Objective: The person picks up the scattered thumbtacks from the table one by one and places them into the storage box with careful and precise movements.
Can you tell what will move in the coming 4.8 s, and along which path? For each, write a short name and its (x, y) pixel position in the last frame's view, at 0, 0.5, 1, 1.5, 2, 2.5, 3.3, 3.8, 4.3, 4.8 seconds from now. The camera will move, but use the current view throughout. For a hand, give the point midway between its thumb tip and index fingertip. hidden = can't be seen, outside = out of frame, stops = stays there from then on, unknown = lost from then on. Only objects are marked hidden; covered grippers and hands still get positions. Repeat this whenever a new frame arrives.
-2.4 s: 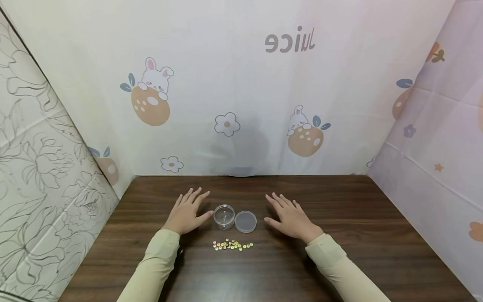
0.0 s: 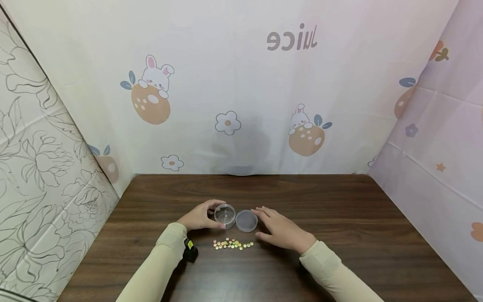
gold thumbtack: (252, 244) (252, 244) (252, 244) (251, 244) (251, 244) (251, 242) (239, 220) (231, 215) (227, 214) (227, 220)
right hand: (261, 223) (257, 232) (258, 242) (258, 245) (260, 246) (260, 246) (247, 224) (238, 218) stops

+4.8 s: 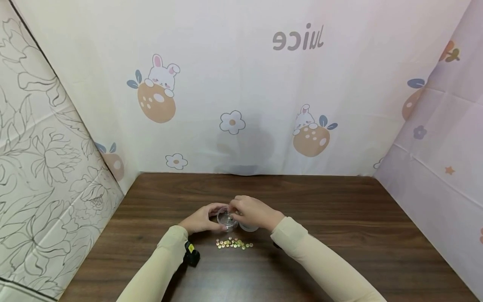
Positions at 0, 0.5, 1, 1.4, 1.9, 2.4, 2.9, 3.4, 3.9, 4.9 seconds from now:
gold thumbtack: (251, 245) (251, 245) (251, 244) (250, 244) (249, 243) (250, 244) (252, 242) (248, 233) (242, 220) (231, 215)
right hand: (237, 216) (242, 223) (252, 240) (257, 245) (257, 245) (259, 246) (261, 245) (257, 235) (248, 223) (237, 217)

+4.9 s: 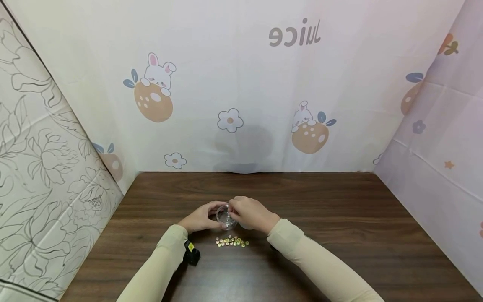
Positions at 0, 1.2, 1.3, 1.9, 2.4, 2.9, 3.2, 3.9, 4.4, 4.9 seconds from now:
gold thumbtack: (247, 242) (247, 242) (247, 242) (247, 242) (247, 242) (246, 242) (246, 243) (246, 240) (245, 239) (239, 224)
right hand: (237, 215) (242, 219) (243, 219) (247, 224) (251, 238) (254, 244) (254, 243) (254, 242) (252, 239) (246, 225)

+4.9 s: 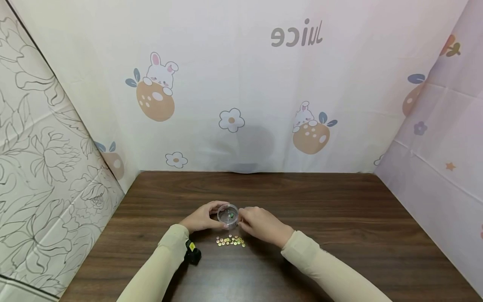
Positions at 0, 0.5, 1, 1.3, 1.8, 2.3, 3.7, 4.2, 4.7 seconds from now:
gold thumbtack: (239, 223) (233, 216) (230, 214) hidden hidden hidden hidden hidden hidden
gold thumbtack: (244, 245) (244, 245) (244, 245) (244, 245) (244, 245) (244, 245) (243, 246) (242, 244) (240, 232)
right hand: (246, 225) (241, 218) (238, 215) (236, 214) (239, 217) (245, 228) (252, 247) (251, 246) (247, 234)

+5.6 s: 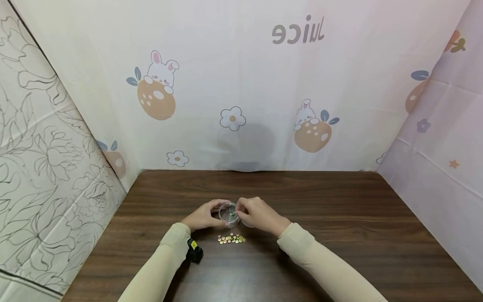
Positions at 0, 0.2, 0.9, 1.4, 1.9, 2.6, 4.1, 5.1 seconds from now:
gold thumbtack: (244, 240) (244, 240) (244, 240) (244, 240) (244, 240) (244, 240) (243, 237) (235, 213)
right hand: (243, 215) (242, 214) (239, 216) (239, 221) (246, 231) (251, 242) (250, 236) (240, 216)

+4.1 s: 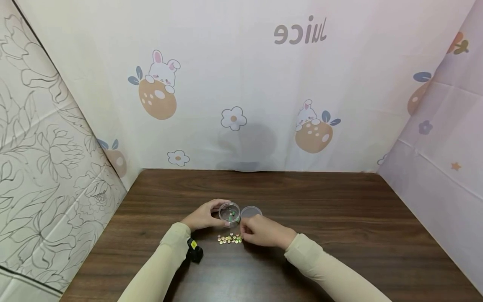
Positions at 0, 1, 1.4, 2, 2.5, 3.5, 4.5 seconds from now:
gold thumbtack: (243, 237) (235, 213) hidden hidden hidden hidden hidden
right hand: (250, 236) (241, 216) (239, 215) (241, 223) (245, 232) (250, 237) (249, 233)

